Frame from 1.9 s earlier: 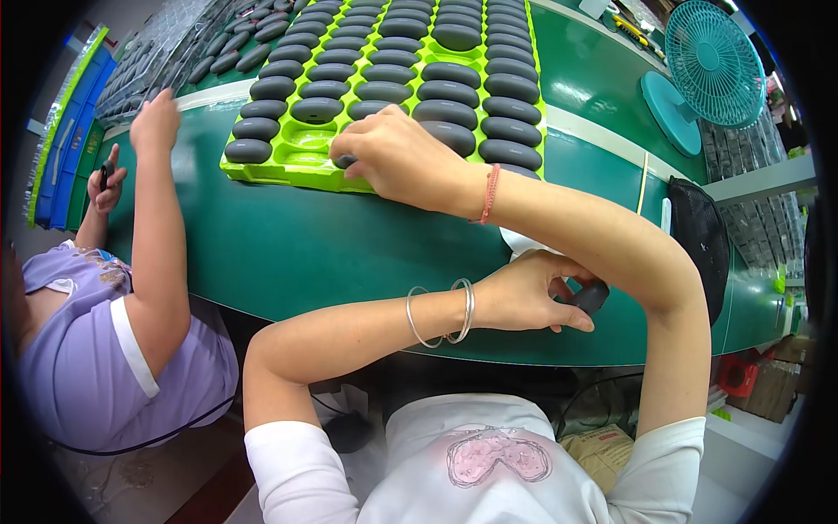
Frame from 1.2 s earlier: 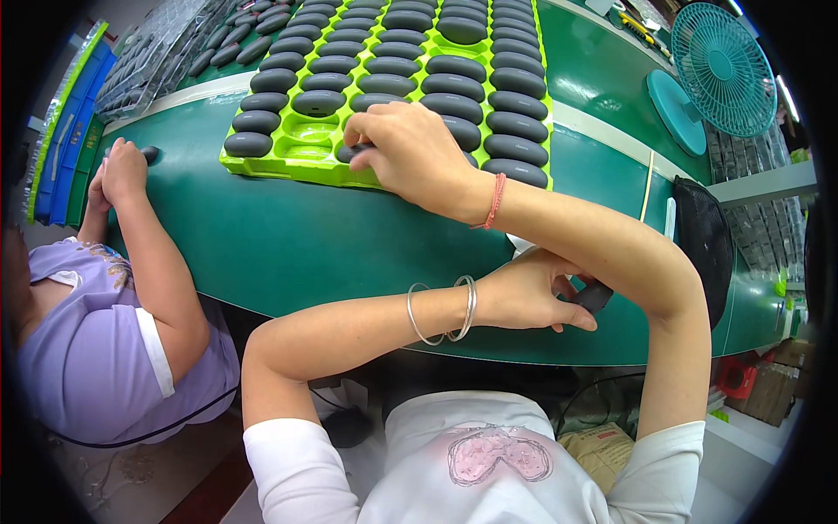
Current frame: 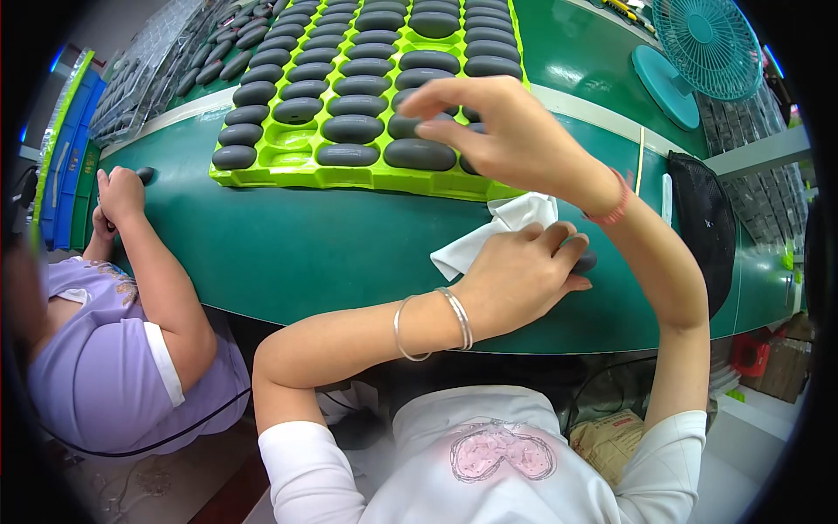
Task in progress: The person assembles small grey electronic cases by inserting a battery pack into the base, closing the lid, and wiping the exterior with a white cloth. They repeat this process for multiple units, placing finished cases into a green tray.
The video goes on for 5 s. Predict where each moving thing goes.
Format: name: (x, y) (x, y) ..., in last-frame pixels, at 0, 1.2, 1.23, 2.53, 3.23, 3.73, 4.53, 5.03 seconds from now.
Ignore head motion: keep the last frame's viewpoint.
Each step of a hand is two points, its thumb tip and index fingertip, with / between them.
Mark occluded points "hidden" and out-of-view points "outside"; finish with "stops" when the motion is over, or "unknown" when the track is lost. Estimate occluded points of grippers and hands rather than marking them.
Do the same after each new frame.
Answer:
grey case base shell: (347, 155) (347, 155) (347, 155) (349, 155) (347, 156) (341, 150) (335, 132) (598, 163)
grey case lid with battery insert: (583, 262) (564, 292) stops
white cloth: (491, 236) (508, 242) (508, 243) (506, 247) (501, 256) (540, 260) stops
left hand: (573, 285)/(574, 252) (331, 151)/(370, 117) (330, 152)/(371, 117) (348, 167)/(347, 145) (337, 170)/(332, 146) (339, 159)/(332, 134) (334, 142)/(332, 120) (565, 283)/(568, 261)
right hand: (428, 129)/(415, 110) (563, 207)/(558, 195) (562, 207)/(557, 196) (551, 226)/(545, 215) (531, 221)/(522, 209) (369, 160)/(356, 138) (352, 149)/(348, 129) (610, 178)/(583, 147)

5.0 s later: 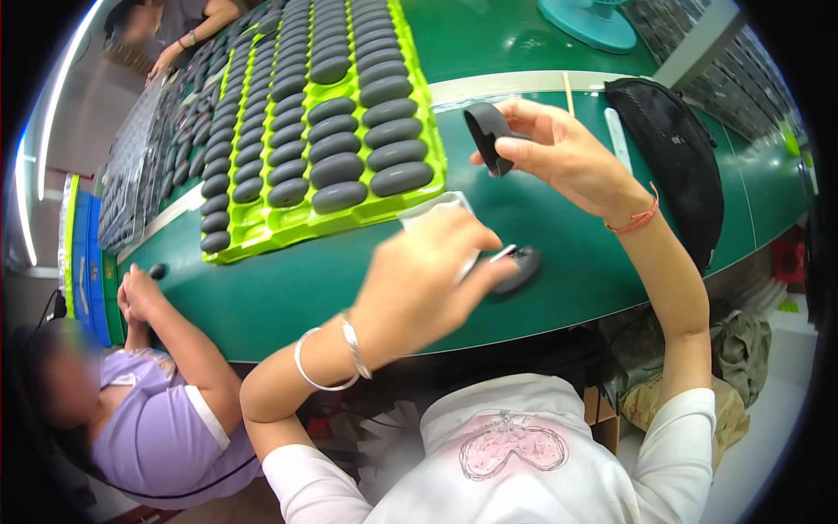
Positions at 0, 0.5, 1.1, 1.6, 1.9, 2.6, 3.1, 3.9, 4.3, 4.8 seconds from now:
grey case base shell: (488, 138) (545, 145) (521, 186) (518, 187) (516, 194) (518, 192) (519, 196) (520, 204) (520, 214) (513, 228)
grey case lid with battery insert: (517, 269) (486, 222) (460, 198) (472, 204) (478, 206) (485, 208) (491, 207) (503, 204) (508, 204) (502, 215)
left hand: (493, 267)/(486, 245) (503, 237)/(500, 195) (465, 195)/(460, 171) (482, 217)/(466, 173) (486, 223)/(471, 177) (492, 225)/(477, 180) (490, 230)/(480, 184) (507, 233)/(496, 179) (510, 238)/(500, 176) (504, 247)/(497, 185)
right hand: (496, 149)/(471, 129) (550, 164)/(531, 107) (524, 225)/(502, 143) (521, 227)/(502, 149) (516, 234)/(498, 157) (517, 225)/(500, 154) (517, 227)/(502, 157) (510, 232)/(501, 159) (511, 225)/(509, 164) (521, 247)/(509, 180)

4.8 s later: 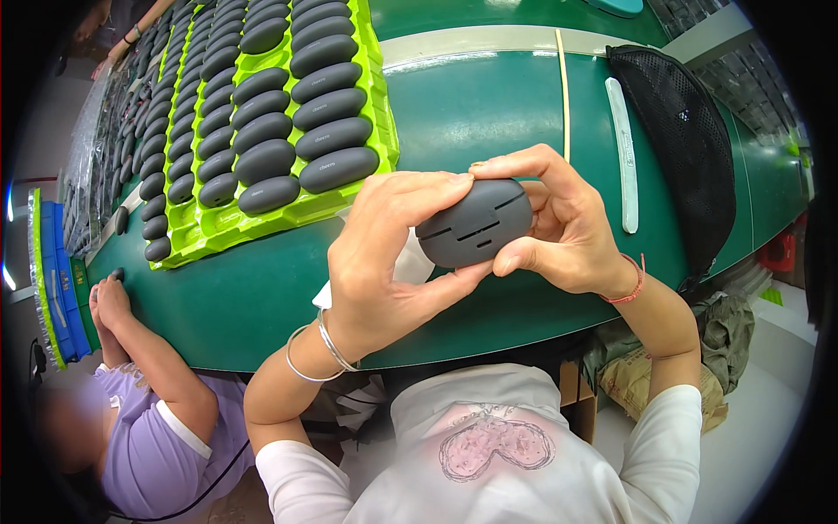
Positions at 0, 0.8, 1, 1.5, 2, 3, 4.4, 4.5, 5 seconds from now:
grey case base shell: (481, 241) (474, 251) (485, 274) (486, 273) (476, 269) (472, 217) (470, 242) (470, 247) (476, 249)
grey case lid with battery insert: (470, 210) (467, 221) (474, 242) (477, 239) (455, 237) (462, 199) (465, 208) (464, 213) (468, 218)
left hand: (470, 255)/(460, 184) (466, 262)/(451, 199) (477, 280)/(458, 211) (483, 290)/(459, 219) (481, 271)/(455, 201) (445, 245)/(434, 183) (471, 259)/(450, 183) (475, 267)/(452, 189) (473, 267)/(448, 198)
right hand: (491, 266)/(478, 172) (481, 286)/(471, 188) (492, 313)/(478, 205) (493, 311)/(485, 205) (499, 295)/(465, 189) (498, 235)/(473, 161) (493, 268)/(475, 171) (493, 278)/(475, 175) (489, 277)/(476, 188)

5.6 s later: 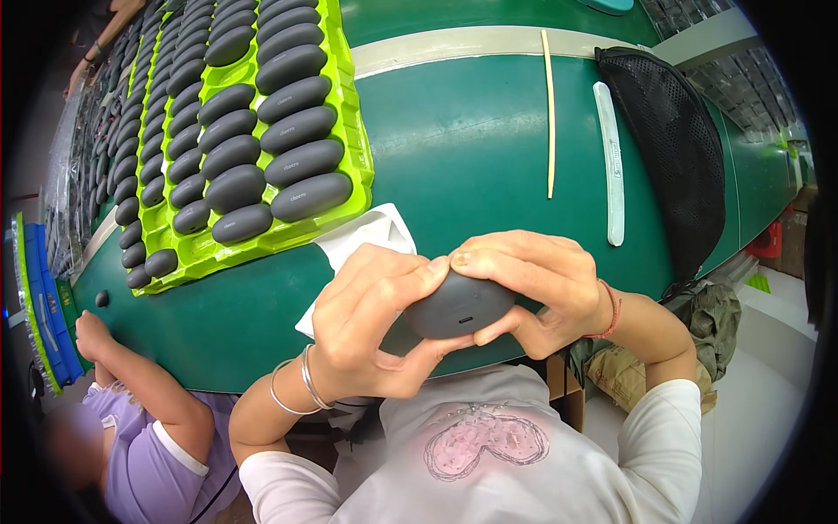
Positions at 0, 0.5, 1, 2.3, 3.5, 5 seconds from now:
grey case base shell: (463, 318) (463, 298) (478, 299) (466, 264) (475, 252) (481, 281)
grey case lid with battery insert: (457, 287) (447, 267) (458, 273) (451, 237) (453, 197) (465, 225)
left hand: (456, 321)/(447, 265) (467, 304)/(434, 242) (471, 300)/(451, 258) (439, 266)/(427, 223) (446, 286)/(394, 237) (464, 314)/(419, 269)
right hand: (471, 329)/(462, 257) (477, 322)/(451, 225) (523, 215)/(469, 221) (482, 264)/(445, 220) (505, 249)/(512, 182) (491, 307)/(526, 239)

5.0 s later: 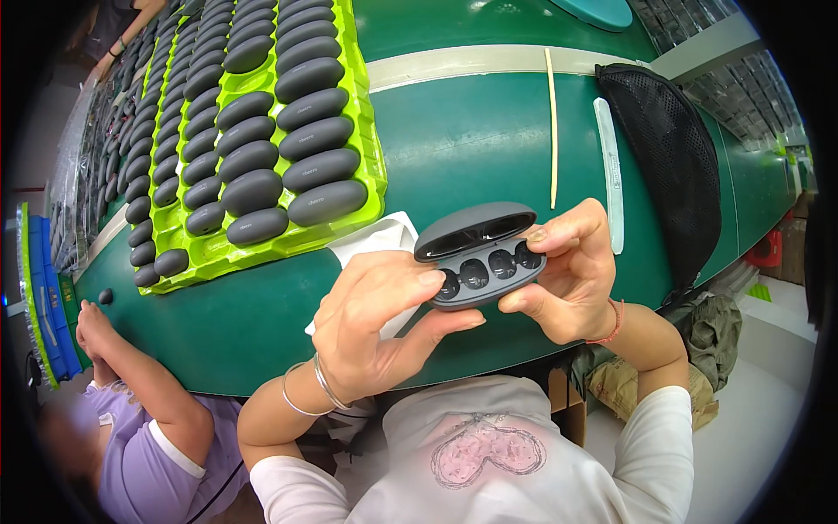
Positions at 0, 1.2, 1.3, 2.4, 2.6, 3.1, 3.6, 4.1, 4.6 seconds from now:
grey case base shell: (490, 284) (514, 238) (512, 239) (493, 260) (494, 260) (485, 255) (485, 260) (486, 259) (502, 242)
grey case lid with battery insert: (475, 232) (502, 184) (500, 184) (473, 210) (474, 209) (470, 212) (472, 214) (474, 212) (501, 191)
white cloth: (377, 246) (418, 267) (426, 273) (423, 254) (422, 254) (422, 258) (425, 276) (410, 252) (425, 260)
left hand: (472, 318)/(434, 270) (414, 268)/(413, 255) (417, 270)/(419, 256) (434, 289)/(431, 269) (431, 289)/(427, 265) (427, 293)/(445, 283) (437, 294)/(436, 284) (449, 302)/(435, 284) (433, 296)/(418, 275)
right hand: (498, 310)/(532, 244) (529, 253)/(549, 187) (527, 255)/(548, 188) (517, 268)/(523, 205) (518, 273)/(524, 207) (498, 279)/(517, 215) (502, 285)/(522, 216) (501, 284)/(522, 216) (504, 271)/(548, 208)

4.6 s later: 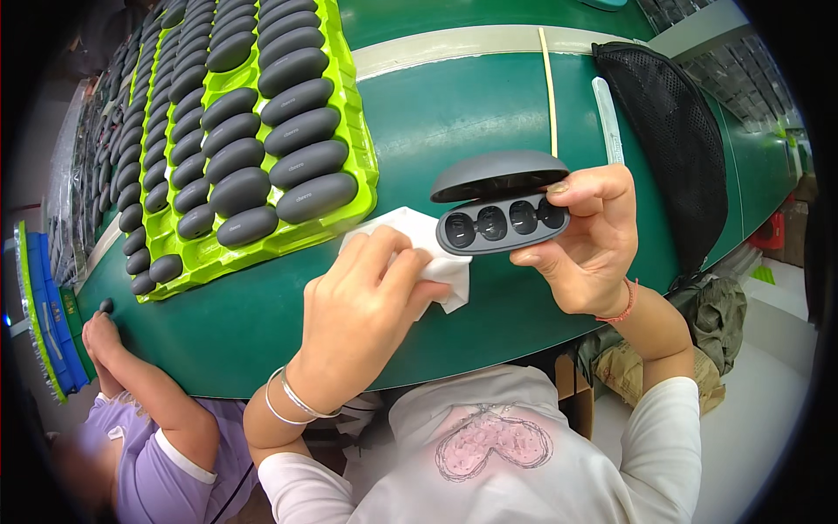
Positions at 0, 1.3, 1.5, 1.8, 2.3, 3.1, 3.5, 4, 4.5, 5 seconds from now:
grey case base shell: (503, 231) (491, 254) (492, 254) (502, 262) (509, 254) (487, 260) (497, 249) (482, 269) (478, 272) (482, 280)
grey case lid with battery insert: (499, 177) (482, 205) (486, 205) (485, 212) (490, 199) (475, 213) (490, 198) (475, 247) (471, 251) (461, 246)
white cloth: (422, 253) (399, 239) (399, 235) (407, 252) (403, 256) (435, 287) (466, 309) stops
left hand: (433, 289)/(416, 268) (420, 302)/(439, 279) (423, 300)/(443, 281) (410, 312)/(437, 293) (378, 280)/(405, 264) (428, 304)/(450, 298) (434, 272)/(432, 222) (466, 300)/(436, 226) (433, 275)/(422, 206) (449, 268)/(452, 220)
right hand: (506, 262)/(551, 193) (486, 281)/(520, 249) (485, 278)/(524, 249) (501, 292)/(532, 247) (534, 280)/(555, 214) (495, 283)/(541, 226) (501, 275)/(566, 197) (494, 288)/(516, 172) (492, 289)/(502, 178) (494, 294)/(491, 185)

